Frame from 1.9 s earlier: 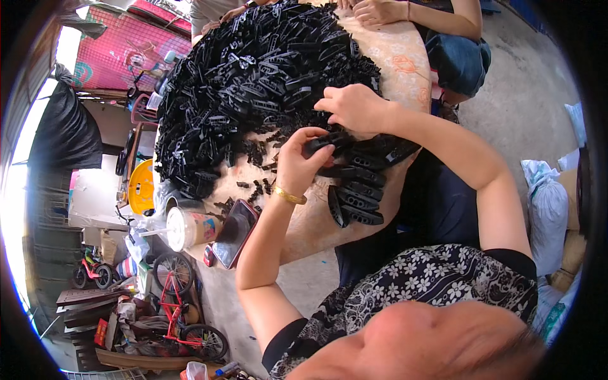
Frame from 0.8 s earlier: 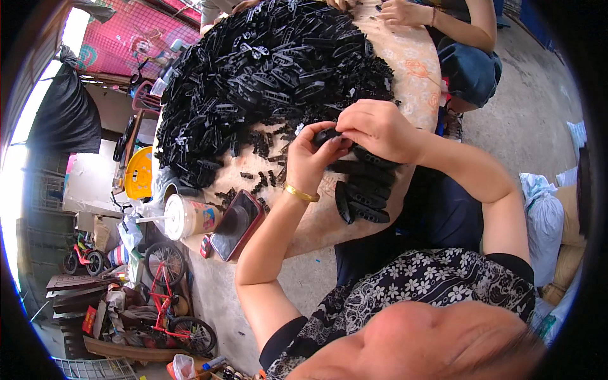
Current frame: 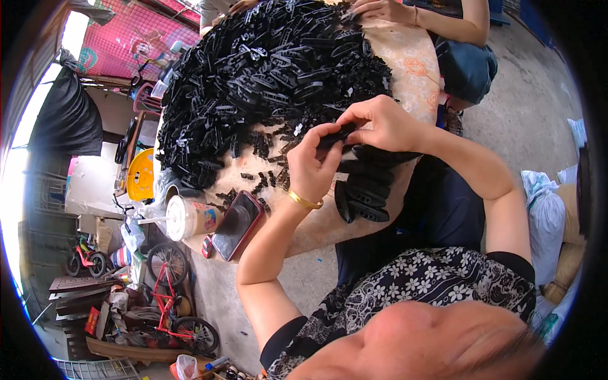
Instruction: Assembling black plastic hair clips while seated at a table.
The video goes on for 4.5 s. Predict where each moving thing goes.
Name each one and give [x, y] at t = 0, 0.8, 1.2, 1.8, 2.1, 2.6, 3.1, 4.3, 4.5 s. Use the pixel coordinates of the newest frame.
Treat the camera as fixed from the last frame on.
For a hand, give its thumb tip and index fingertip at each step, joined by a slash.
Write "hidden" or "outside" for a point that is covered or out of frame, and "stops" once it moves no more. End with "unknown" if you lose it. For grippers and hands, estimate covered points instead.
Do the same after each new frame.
bunch of assembled black hair clips: [366, 187] [366, 187] [366, 187] [366, 187] [366, 187] [366, 187] [366, 187] [382, 182] [406, 176]
black plastic hair clip: [337, 136] [348, 143] [348, 143] [348, 143] [348, 143] [348, 143] hidden hidden hidden
black plastic hair clip: hidden [274, 94] [323, 125] [337, 136] [332, 137] [330, 135] [334, 150] hidden hidden
left hand: [338, 144]/[336, 129] [285, 99]/[276, 99] [324, 131]/[319, 115] [342, 141]/[338, 124] [339, 140]/[336, 125] [316, 126]/[325, 110] [331, 135]/[342, 134] [373, 212]/[351, 158] [396, 205]/[392, 153]
right hand: [350, 143]/[343, 125] [354, 123]/[351, 116] [366, 119]/[359, 113] [350, 130]/[346, 121] [352, 133]/[346, 126] [350, 125]/[343, 119] [361, 142]/[347, 138] [381, 156]/[370, 145] [403, 156]/[401, 146]

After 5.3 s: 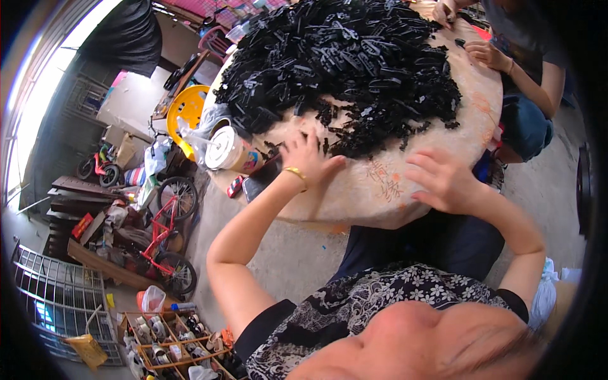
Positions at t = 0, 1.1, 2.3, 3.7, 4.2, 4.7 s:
plastic drink cup with straw: [233, 152] [233, 152] [233, 152] [309, 262] [295, 265] [274, 261]
smartphone in red case: [261, 180] [287, 176] [292, 179] stops
left hand: [341, 158]/[310, 126] [308, 188]/[282, 154] [239, 175]/[213, 171] [316, 280]/[290, 236] [308, 273]/[275, 239] [288, 260]/[255, 238]
right hand: [418, 195]/[414, 177] [324, 169]/[318, 157] [271, 150]/[260, 145] [351, 135]/[338, 126] [310, 141]/[297, 136] [269, 153]/[261, 152]

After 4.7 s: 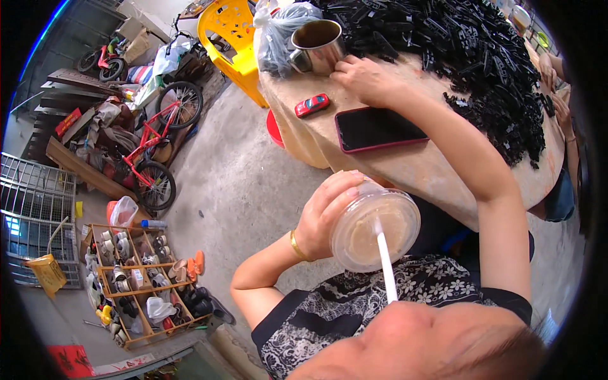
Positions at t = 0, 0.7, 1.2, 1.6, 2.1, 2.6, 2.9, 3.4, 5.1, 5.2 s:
plastic drink cup with straw: [375, 229] [380, 213] [352, 54] [341, 59] [361, 58] stops
heap of black plastic clip parts: [447, 46] [447, 46] [447, 46] [447, 46] [447, 46] [447, 44] [449, 44] [464, 41] [546, 87] [546, 87]
left hand: [368, 226]/[358, 190] [372, 215]/[360, 168] [372, 89]/[366, 54] [358, 79]/[345, 51] [428, 90]/[401, 58] outside/[338, 5] [399, 6]/[376, 14] [496, 43]/[461, 28] [438, 89]/[412, 40] [428, 94]/[403, 46]
right hand: [352, 85]/[340, 79] [448, 94]/[451, 93] [456, 121]/[462, 118] [463, 149]/[470, 133] [477, 149]/[477, 143] [475, 152]/[474, 144] [477, 148]/[478, 146] [476, 146]/[477, 139] [483, 137]/[490, 134] [481, 140]/[489, 135]

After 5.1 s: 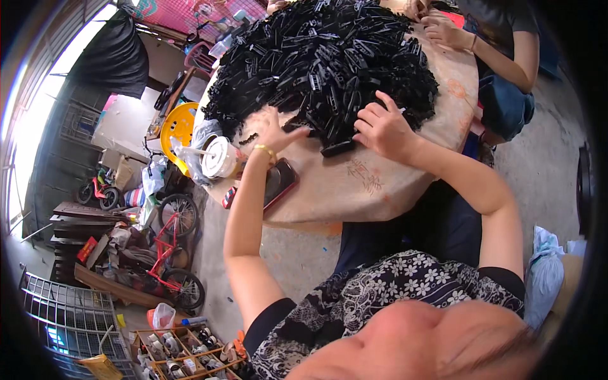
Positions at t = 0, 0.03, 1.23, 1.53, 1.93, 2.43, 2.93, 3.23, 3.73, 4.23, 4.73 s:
black plastic hair clip: hidden hidden hidden [346, 122] [365, 124] [370, 125] [378, 131] [379, 144] [378, 149] [390, 154] hidden
left hand: [320, 124]/[286, 98] [314, 133]/[283, 108] [364, 132]/[355, 115] [350, 125]/[348, 111] [366, 129]/[362, 113] [370, 131]/[371, 116] [365, 122]/[382, 126] [366, 124]/[388, 136] [368, 131]/[389, 142] [389, 166]/[387, 143] [355, 128]/[350, 113]
right hand: [364, 137]/[369, 129] [362, 141]/[367, 131] [395, 147]/[392, 144] [389, 127]/[388, 122] [380, 117]/[376, 108] [386, 127]/[384, 120] [397, 118]/[391, 113] [399, 134]/[389, 132] [399, 142]/[389, 137] [397, 158]/[391, 141] [420, 179]/[419, 167]

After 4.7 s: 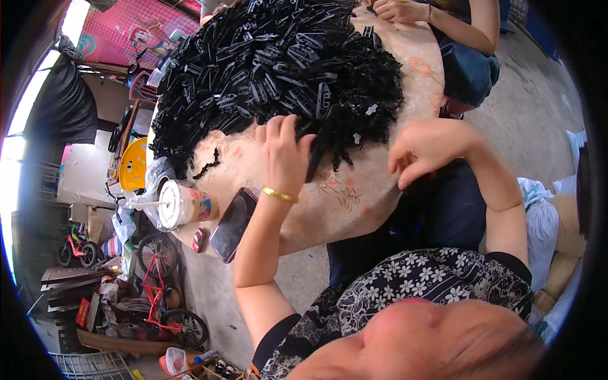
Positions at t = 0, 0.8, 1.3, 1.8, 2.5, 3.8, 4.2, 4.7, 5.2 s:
black plastic hair clip: hidden [319, 133] [337, 136] [334, 135] [331, 138] hidden hidden hidden hidden
black plastic hair clip: hidden hidden hidden hidden hidden [291, 127] [333, 139] [327, 136] [329, 142]
left hand: [312, 137]/[302, 120] [306, 124]/[325, 122] [338, 141]/[336, 124] [339, 143]/[332, 125] [333, 145]/[328, 127] [276, 124]/[292, 119] [331, 145]/[327, 124] [329, 141]/[326, 121] [335, 149]/[322, 130]
right hand: [401, 180]/[395, 166] [341, 129]/[338, 116] [348, 124]/[338, 107] [350, 131]/[346, 119] [352, 144]/[340, 126] [356, 145]/[353, 132] [348, 132]/[349, 127] [352, 142]/[349, 137] [347, 152]/[332, 135]

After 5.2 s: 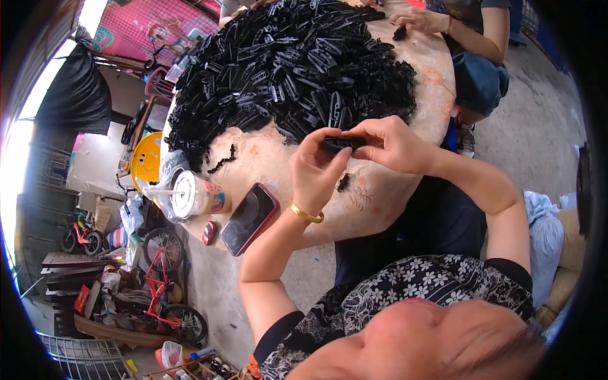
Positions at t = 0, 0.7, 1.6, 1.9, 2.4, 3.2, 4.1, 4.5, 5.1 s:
black plastic hair clip: hidden [323, 153] [341, 138] [348, 139] [403, 195] hidden hidden hidden hidden
black plastic hair clip: [335, 108] [335, 108] [335, 108] [335, 108] [335, 108] [334, 120] [343, 137] [349, 142] [353, 144]
small black toothed clip insert: [343, 182] [341, 186] [348, 136] hidden hidden hidden hidden hidden hidden
left hand: [348, 151]/[337, 131] [321, 166]/[313, 146] [344, 147]/[341, 129] [344, 146]/[339, 128] [346, 133]/[334, 114] [319, 132]/[320, 121] [344, 142]/[344, 127] [349, 145]/[352, 133] [352, 155]/[347, 136]
right hand: [359, 154]/[346, 137] [364, 192]/[356, 180] [365, 145]/[359, 139] [362, 148]/[355, 134] [414, 195]/[402, 182] [376, 124]/[373, 116] [373, 144]/[363, 134] [373, 149]/[364, 140] [368, 156]/[358, 139]

